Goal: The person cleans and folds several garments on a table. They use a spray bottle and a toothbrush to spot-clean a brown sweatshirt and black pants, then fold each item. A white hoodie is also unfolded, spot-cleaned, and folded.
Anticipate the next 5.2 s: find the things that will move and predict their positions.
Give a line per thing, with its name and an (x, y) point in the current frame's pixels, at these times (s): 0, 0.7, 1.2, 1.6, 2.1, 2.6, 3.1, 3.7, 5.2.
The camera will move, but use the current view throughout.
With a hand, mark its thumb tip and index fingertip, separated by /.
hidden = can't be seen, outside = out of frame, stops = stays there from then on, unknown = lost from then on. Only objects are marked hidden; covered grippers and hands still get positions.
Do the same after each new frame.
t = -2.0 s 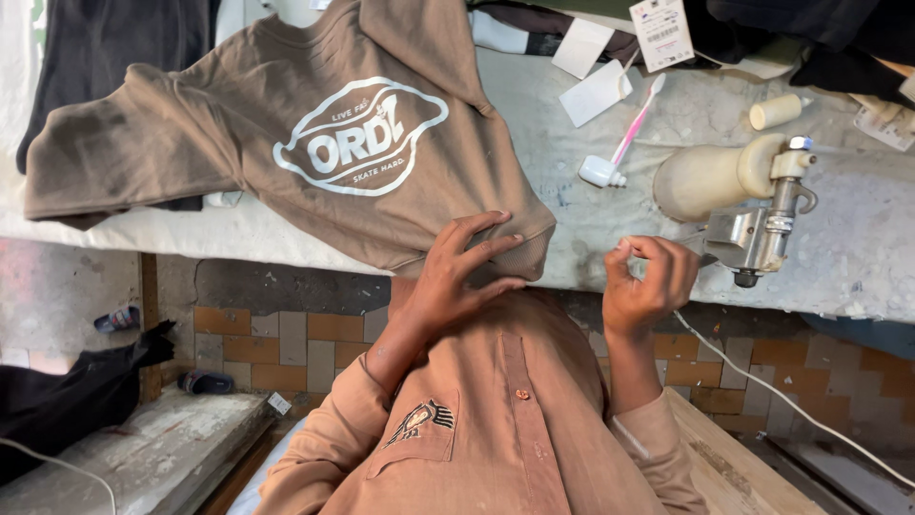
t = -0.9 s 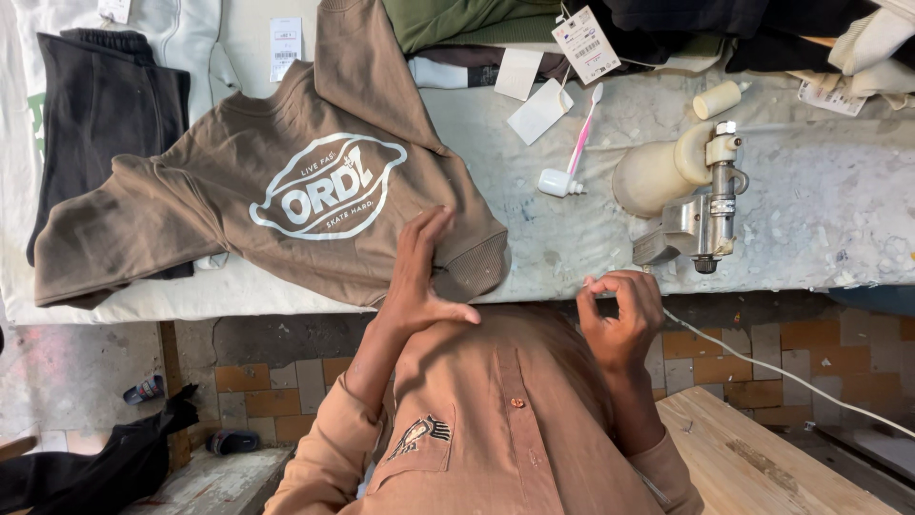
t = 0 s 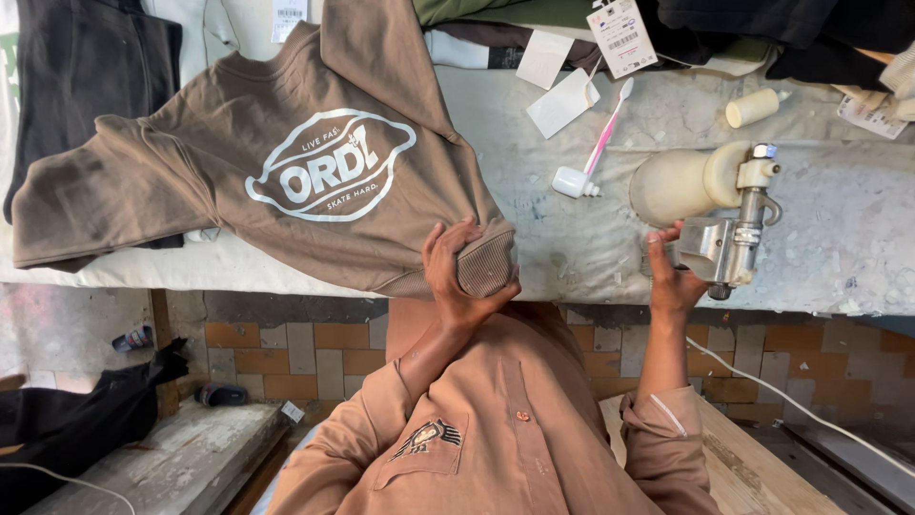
brown sweatshirt with white logo: (315, 172) (283, 162) (289, 162) (289, 162) (289, 164) (290, 163) (286, 166) (280, 157) (286, 149)
metal spray gun with cream bottle: (715, 207) (628, 340) (547, 381) (539, 398) (544, 395) (534, 401) (538, 402) (564, 407) (496, 393)
left hand: (513, 271)/(476, 233) (491, 205)/(471, 158) (496, 217)/(484, 166) (497, 219)/(487, 168) (498, 216)/(487, 165) (497, 211)/(486, 160) (497, 225)/(482, 148) (437, 214)/(474, 140) (489, 185)/(456, 110)
right hand: (659, 231)/(693, 217) (600, 360)/(621, 343) (528, 399)/(550, 380) (524, 410)/(545, 389) (525, 407)/(545, 388) (520, 414)/(540, 392) (519, 413)/(539, 398) (531, 426)/(546, 415) (476, 422)/(501, 398)

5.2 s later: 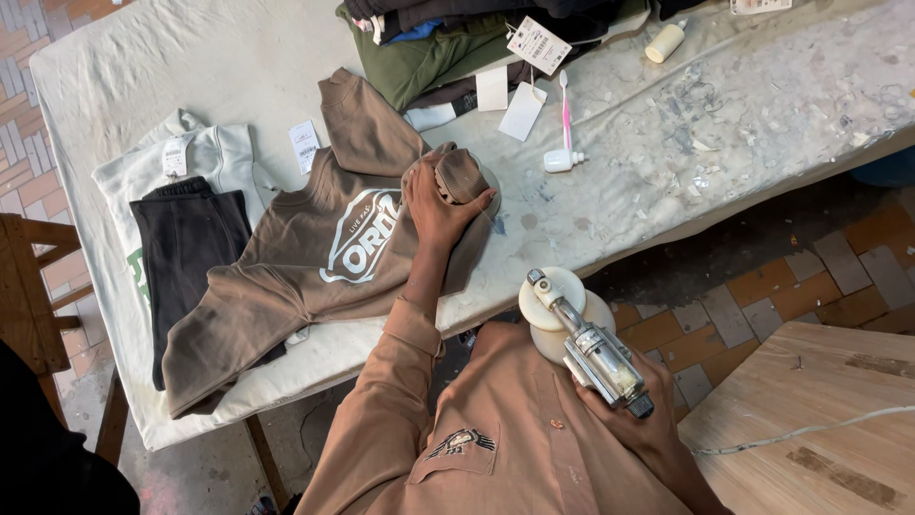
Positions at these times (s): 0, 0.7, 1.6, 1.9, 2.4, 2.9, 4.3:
metal spray gun with cream bottle: (579, 338) (596, 351) (585, 363) (586, 362) (597, 354) (672, 223) (652, 134)
left hand: (494, 194)/(444, 153) (492, 193)/(437, 155) (492, 194)/(436, 159) (492, 193)/(436, 158) (493, 192)/(436, 156) (478, 205)/(439, 148) (443, 202)/(451, 174)
right hand: (580, 386)/(591, 355) (588, 394)/(597, 374) (579, 406)/(602, 363) (579, 402)/(600, 365) (587, 397)/(602, 377) (651, 251)/(671, 243) (548, 248)/(569, 213)

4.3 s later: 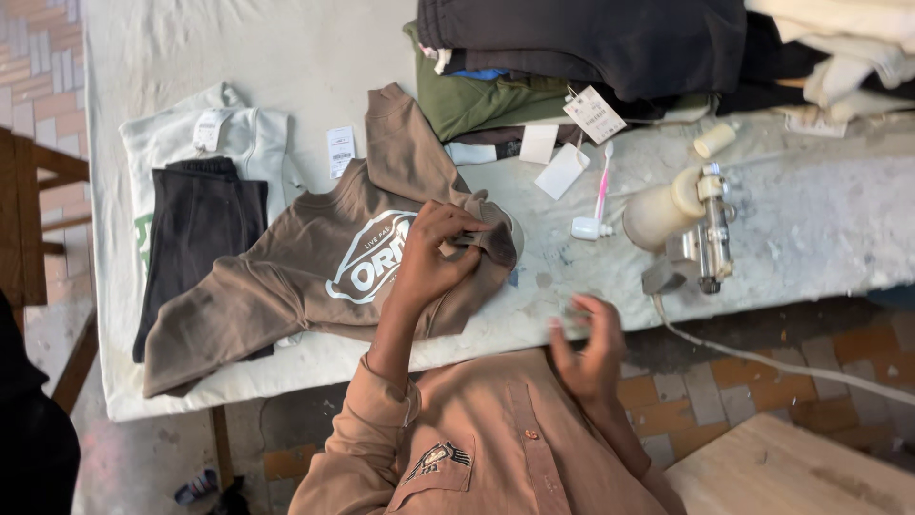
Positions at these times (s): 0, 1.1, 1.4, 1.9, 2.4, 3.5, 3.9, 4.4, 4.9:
brown sweatshirt with white logo: (352, 255) (367, 254) (367, 256) (368, 259) (367, 255) (375, 256) (378, 260) (370, 250) (366, 258)
left hand: (471, 252)/(486, 228) (522, 299)/(528, 289) (518, 303)/(525, 296) (525, 328)/(513, 300) (510, 319)/(499, 308) (520, 332)/(504, 312) (515, 316)/(501, 303) (489, 331)/(483, 307) (428, 344)/(392, 292)
right hand: (561, 317)/(590, 289) (538, 296)/(522, 316) (522, 310)/(526, 329) (529, 319)/(542, 322) (533, 314)/(530, 343) (533, 330)/(543, 334) (527, 315)/(548, 310) (555, 344)/(562, 312) (513, 323)/(515, 326)

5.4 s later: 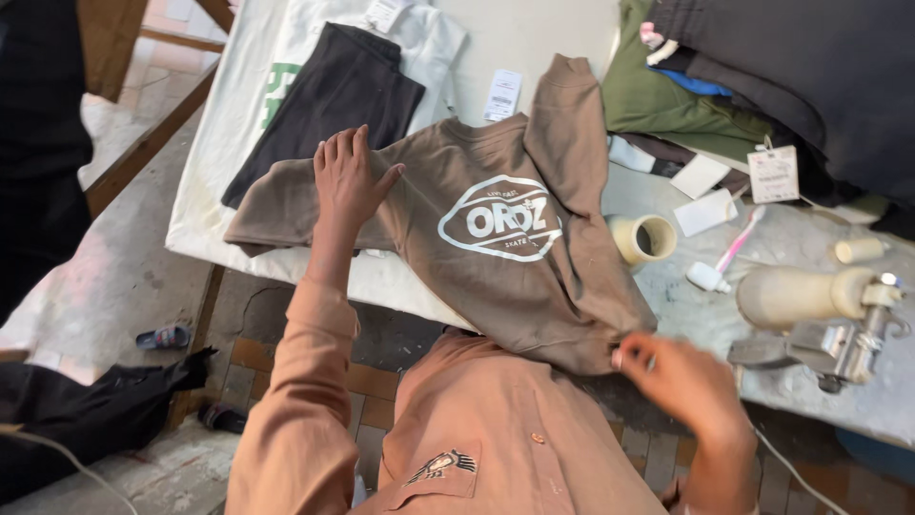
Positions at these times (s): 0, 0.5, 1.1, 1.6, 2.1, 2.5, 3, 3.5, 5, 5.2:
brown sweatshirt with white logo: (489, 222) (463, 221) (466, 219) (439, 207) (433, 351) (457, 162) (456, 179) (450, 213) (456, 200) (448, 187)
open cream plastic jar: (640, 239) (659, 247) (690, 236) stops
left hand: (396, 169)/(363, 135) (328, 164)/(322, 152) (362, 177)/(358, 162) (276, 128)/(271, 126) (151, 242)/(104, 217) (313, 67)/(284, 40) (360, 237)/(344, 230) (342, 283)/(342, 279) (233, 86)/(274, 94) (269, 60)/(270, 52)
right hand: (622, 358)/(635, 349) (668, 234)/(745, 214) (505, 158)/(512, 95) (620, 119)/(633, 103) (779, 375)/(792, 351) (638, 129)/(659, 105) (539, 288)/(545, 289) (543, 341)/(563, 329) (693, 158)/(692, 136) (688, 168)/(706, 148)

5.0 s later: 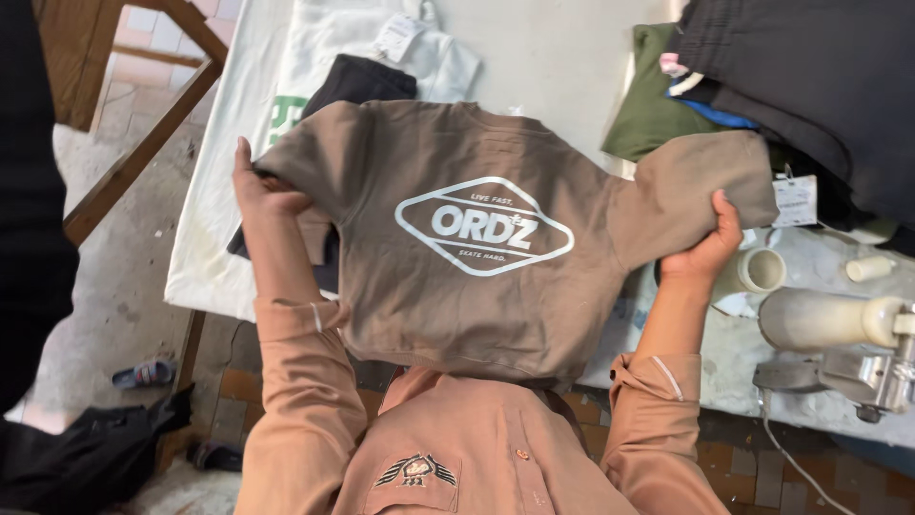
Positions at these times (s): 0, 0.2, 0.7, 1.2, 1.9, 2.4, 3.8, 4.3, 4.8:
brown sweatshirt with white logo: (479, 240) (485, 227) (493, 232) (477, 233) (466, 302) (489, 232) (513, 310) (531, 307) outside
left hand: (229, 126)/(273, 130) (276, 102)/(275, 92) (404, 219)/(420, 174) (366, 294)/(345, 272) (318, 387)/(334, 398) (347, 241)/(306, 226) (408, 302)/(395, 303) (414, 258)/(409, 255) outside
right hand: (723, 194)/(716, 170) (716, 203)/(729, 181) (673, 185)/(713, 168) (554, 303)/(576, 273) (589, 393)/(579, 392) (589, 252)/(613, 236) (628, 320)/(641, 318) (639, 311)/(666, 288) outside

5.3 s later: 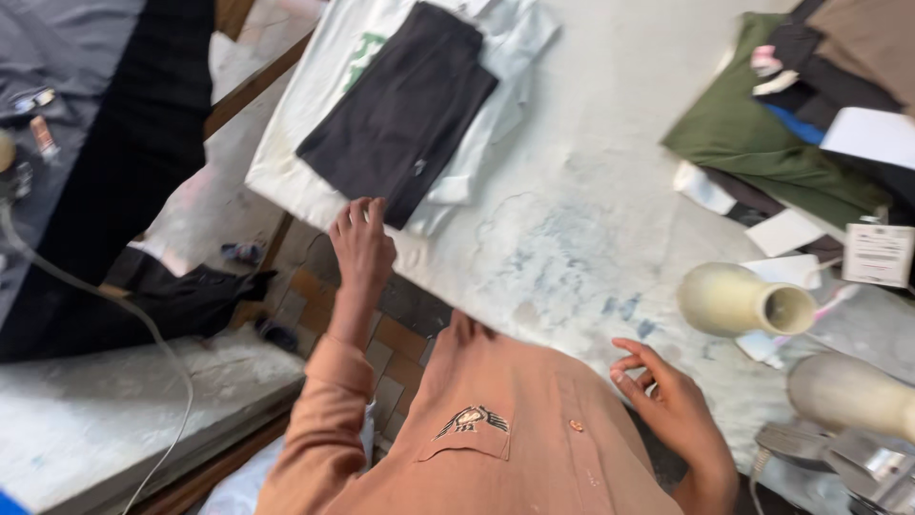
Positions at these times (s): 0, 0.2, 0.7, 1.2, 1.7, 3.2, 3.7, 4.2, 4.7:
black pants: (400, 112) (393, 120) (405, 121) (571, 266) (588, 272) (648, 371) (616, 266) (629, 237) (610, 272)
left hand: (393, 232)/(390, 197) (383, 229)/(385, 197) (432, 192)/(428, 181) (519, 204)/(494, 169) (514, 215)/(512, 196) (533, 233)/(490, 205) (621, 38)/outside (580, 357)/(605, 320) (548, 357)/(578, 356)
right hand: (626, 371)/(628, 336) (626, 341)/(632, 301) (574, 349)/(591, 307) (628, 309)/(641, 295) (623, 318)/(637, 313) outside/(759, 508) (646, 493)/(674, 494) (592, 418)/(587, 411) (587, 379)/(571, 391)

